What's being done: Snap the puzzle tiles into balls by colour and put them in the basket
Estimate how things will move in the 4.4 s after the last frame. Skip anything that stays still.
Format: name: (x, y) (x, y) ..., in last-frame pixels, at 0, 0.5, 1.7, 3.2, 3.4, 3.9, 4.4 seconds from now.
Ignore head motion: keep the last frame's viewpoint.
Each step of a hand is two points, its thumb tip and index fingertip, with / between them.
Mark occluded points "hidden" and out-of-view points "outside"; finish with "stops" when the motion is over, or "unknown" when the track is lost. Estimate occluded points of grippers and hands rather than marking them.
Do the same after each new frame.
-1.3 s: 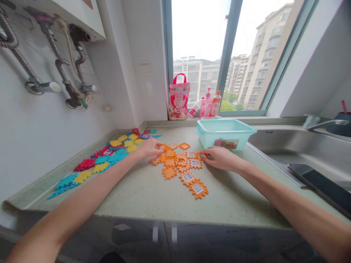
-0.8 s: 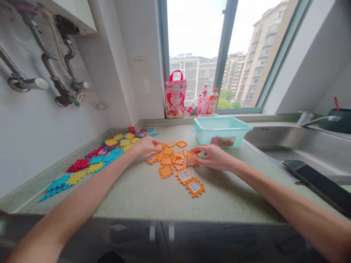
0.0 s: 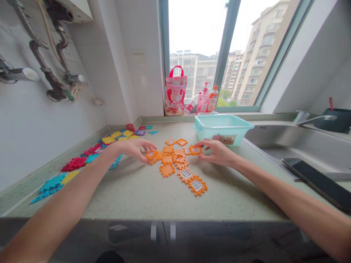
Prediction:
stack of orange puzzle tiles: (151, 156) (155, 152) (164, 152) (167, 148) (167, 149) (165, 145) (167, 142)
larger stack of orange puzzle tiles: (195, 150) (188, 150) (180, 154) (186, 146) (183, 139) (182, 138) (179, 143)
left hand: (147, 163)/(157, 151) (152, 158)/(156, 149) (165, 160)/(164, 154) (168, 156)/(173, 145) (169, 156)/(171, 148) (168, 151)/(166, 147) (172, 147)/(167, 142)
right hand: (199, 155)/(193, 149) (191, 154)/(187, 149) (181, 162)/(179, 154) (188, 152)/(184, 144) (184, 144)/(184, 137) (179, 143)/(182, 137) (180, 150)/(179, 142)

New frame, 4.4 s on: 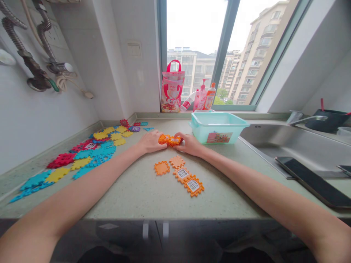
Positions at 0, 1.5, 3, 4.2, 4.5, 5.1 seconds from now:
stack of orange puzzle tiles: (163, 139) (161, 143) (164, 169) (157, 148) (158, 149) (160, 148)
larger stack of orange puzzle tiles: (175, 140) (176, 143) (178, 153) (196, 178) (195, 182) (192, 172)
left hand: (167, 145)/(163, 139) (166, 149)/(165, 144) (172, 176)/(170, 166) (162, 154)/(163, 149) (164, 156)/(164, 148) (166, 152)/(165, 146)
right hand: (175, 147)/(175, 140) (178, 149)/(175, 142) (181, 161)/(179, 150) (202, 189)/(190, 171) (201, 197)/(187, 171) (199, 183)/(187, 165)

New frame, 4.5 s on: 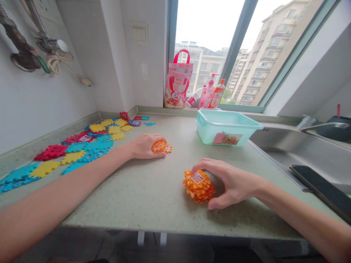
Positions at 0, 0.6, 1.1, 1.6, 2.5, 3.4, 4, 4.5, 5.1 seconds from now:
stack of orange puzzle tiles: (160, 147) (162, 145) (163, 145) (164, 147) (172, 134) (221, 114) hidden hidden hidden
larger stack of orange puzzle tiles: (199, 186) (195, 174) (236, 102) (236, 118) hidden hidden (223, 123) stops
left hand: (166, 155)/(166, 146) (168, 150)/(167, 144) (167, 150)/(168, 145) (168, 150)/(168, 145) (177, 138)/(178, 132) (246, 111)/(232, 103) (157, 125)/(154, 126) (117, 124)/(118, 122) (129, 135)/(133, 133)
right hand: (207, 206)/(192, 175) (205, 189)/(193, 168) (234, 110)/(240, 95) (242, 116)/(249, 104) (193, 151)/(191, 152) (198, 154)/(193, 155) (196, 154)/(192, 155) stops

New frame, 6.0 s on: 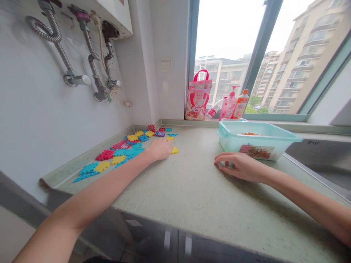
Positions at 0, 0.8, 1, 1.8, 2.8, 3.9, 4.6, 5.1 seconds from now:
yellow puzzle tile: (103, 166) hidden hidden hidden (157, 191) (201, 174) stops
bunch of yellow puzzle tiles: hidden hidden hidden hidden (129, 138) (129, 138) (138, 132) (137, 130)
left hand: (172, 147)/(172, 142) (131, 176)/(138, 163) (133, 167)/(136, 152) (111, 156)/(121, 152) (162, 168)/(168, 167) (126, 159)/(130, 162) (141, 133)/(133, 132) (139, 132)/(136, 134)
right hand: (220, 168)/(214, 167) (219, 170)/(215, 167) (218, 169)/(215, 168) (219, 169)/(215, 168) (160, 191)/(162, 162) (200, 174)/(191, 162) (203, 173)/(194, 166) (203, 174)/(194, 167)

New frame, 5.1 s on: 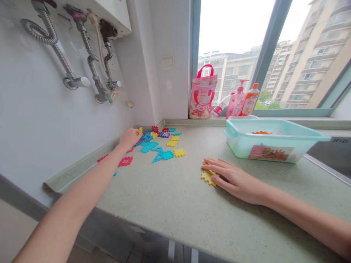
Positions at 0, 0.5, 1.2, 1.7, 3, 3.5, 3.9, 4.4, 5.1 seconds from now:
bunch of yellow puzzle tiles: (140, 131) (180, 152) (182, 156) stops
left hand: (141, 133)/(139, 134) (182, 154)/(182, 150) (156, 155)/(158, 137) (146, 138)/(141, 140) (152, 139)/(155, 137) (151, 138)/(152, 137) (168, 143)/(171, 141) (159, 147)/(161, 136) (183, 158)/(183, 142)
right hand: (210, 178)/(200, 170) (210, 177)/(200, 170) (210, 177)/(199, 169) (210, 180)/(199, 170) (210, 179)/(199, 170) (210, 178)/(199, 169) (210, 177)/(200, 169) (211, 177)/(200, 168) (213, 174)/(204, 159)

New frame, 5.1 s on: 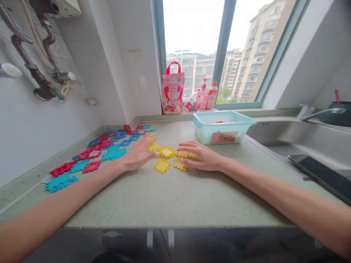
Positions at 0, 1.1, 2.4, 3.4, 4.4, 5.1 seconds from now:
yellow puzzle tile: (162, 166) (165, 174) (175, 165) stops
bunch of yellow puzzle tiles: (156, 150) (163, 159) (160, 155) (159, 156) (159, 155) (157, 149)
small stack of yellow puzzle tiles: (186, 155) (184, 153) (192, 151) (199, 146) (189, 153) (188, 143)
left hand: (157, 153)/(156, 138) (168, 165)/(170, 142) (165, 163)/(169, 153) (157, 152)/(162, 149) (159, 165)/(164, 156) (157, 157)/(157, 150)
right hand: (183, 162)/(175, 151) (182, 170)/(176, 142) (187, 159)/(181, 146) (203, 149)/(197, 145) (190, 157)/(187, 152) (188, 149)/(186, 142)

